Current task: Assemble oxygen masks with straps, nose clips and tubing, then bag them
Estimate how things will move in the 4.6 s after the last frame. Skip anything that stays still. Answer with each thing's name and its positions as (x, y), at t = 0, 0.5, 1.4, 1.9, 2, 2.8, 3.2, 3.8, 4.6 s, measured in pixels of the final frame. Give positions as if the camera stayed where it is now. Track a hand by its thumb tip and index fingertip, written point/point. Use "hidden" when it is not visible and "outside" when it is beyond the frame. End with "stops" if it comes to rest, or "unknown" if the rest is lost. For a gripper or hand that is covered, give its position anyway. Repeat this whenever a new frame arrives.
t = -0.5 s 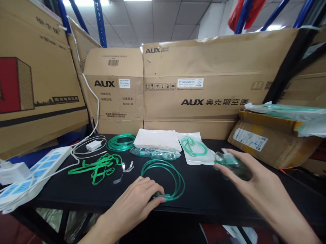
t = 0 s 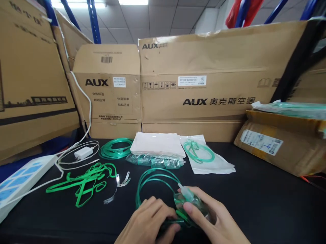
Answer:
coiled green oxygen tubing: (159, 193) (160, 198) (160, 196) (160, 198) (161, 198) (159, 200) (159, 200) stops
oxygen mask with green strap: (191, 203) (197, 217) (194, 222) (190, 225) (189, 226) (190, 220) (189, 223) stops
left hand: (174, 223)/(173, 222) (161, 213)/(170, 211) (167, 217)/(170, 219) (165, 220)/(167, 223) (166, 222)/(169, 224) (161, 213)/(168, 210) (162, 217)/(169, 219) (161, 215)/(166, 227) (166, 217)/(171, 219)
right hand: (184, 198)/(176, 191) (184, 224)/(177, 202) (180, 237)/(178, 207) unknown

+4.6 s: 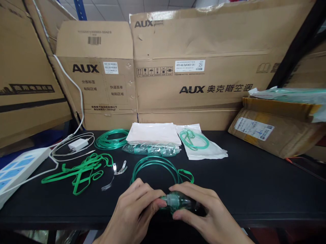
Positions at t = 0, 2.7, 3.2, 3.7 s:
coiled green oxygen tubing: (155, 180) hidden hidden (176, 227)
oxygen mask with green strap: (182, 201) hidden hidden (169, 189)

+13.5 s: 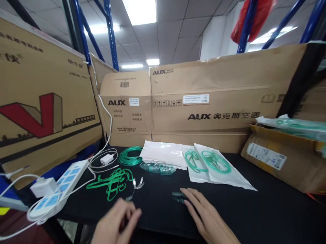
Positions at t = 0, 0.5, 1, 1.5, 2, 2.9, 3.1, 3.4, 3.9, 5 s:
clear green oxygen mask: (180, 197) (181, 203) (181, 204) (181, 206) (182, 207) (183, 204) (180, 202) (183, 209) (183, 208) (176, 205)
metal nose clip: (129, 198) (149, 205) (172, 202) (172, 202) (173, 205) (173, 194) (170, 193) (174, 200) stops
left hand: (140, 217)/(141, 209) (145, 203)/(147, 209) (174, 198)/(173, 202) (173, 200)/(174, 200) (173, 197)/(178, 198) (174, 195)/(171, 208) (174, 194)/(174, 204) (178, 198)/(177, 214) (177, 201)/(175, 216) (171, 202)/(173, 204)
right hand: (188, 207)/(180, 189) (185, 207)/(178, 194) (178, 202)/(174, 194) (179, 205)/(175, 197) (180, 204)/(175, 198) (179, 207)/(176, 197) (176, 208)/(173, 194) (175, 212)/(170, 195) (174, 210)/(170, 195) unknown

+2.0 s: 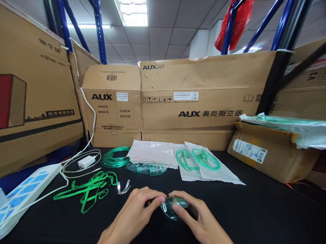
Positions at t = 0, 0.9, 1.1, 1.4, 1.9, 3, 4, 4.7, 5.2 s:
clear green oxygen mask: (174, 207) (175, 204) (172, 201) (175, 209) (175, 208) (168, 206) (166, 209) (167, 216) (165, 218)
metal nose clip: (164, 206) (163, 194) (161, 192) (165, 200) (166, 202) (165, 199) (164, 206) hidden hidden
left hand: (163, 196)/(170, 198) (165, 194)/(162, 210) (165, 192)/(164, 205) (170, 197)/(168, 216) (169, 200)/(166, 219) (162, 202)/(164, 205) (165, 213)/(166, 209) (166, 232)/(167, 230) (165, 232)/(165, 229)
right hand: (171, 203)/(166, 197) (171, 207)/(167, 196) (168, 209)/(164, 193) (166, 214)/(160, 194) (165, 212)/(161, 194) unknown

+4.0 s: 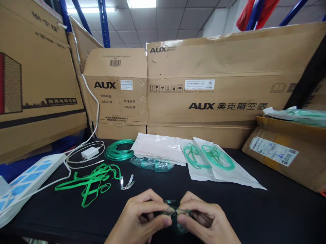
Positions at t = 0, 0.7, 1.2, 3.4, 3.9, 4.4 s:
clear green oxygen mask: (176, 216) (177, 226) (175, 228) (174, 231) (172, 237) (173, 228)
left hand: (174, 219)/(174, 214) outside/(177, 240) outside/(174, 240) outside outside/(173, 241) (178, 239)/(173, 234)
right hand: (176, 216)/(173, 218) (178, 230)/outside (176, 238)/outside outside outside (180, 241)/(174, 235)

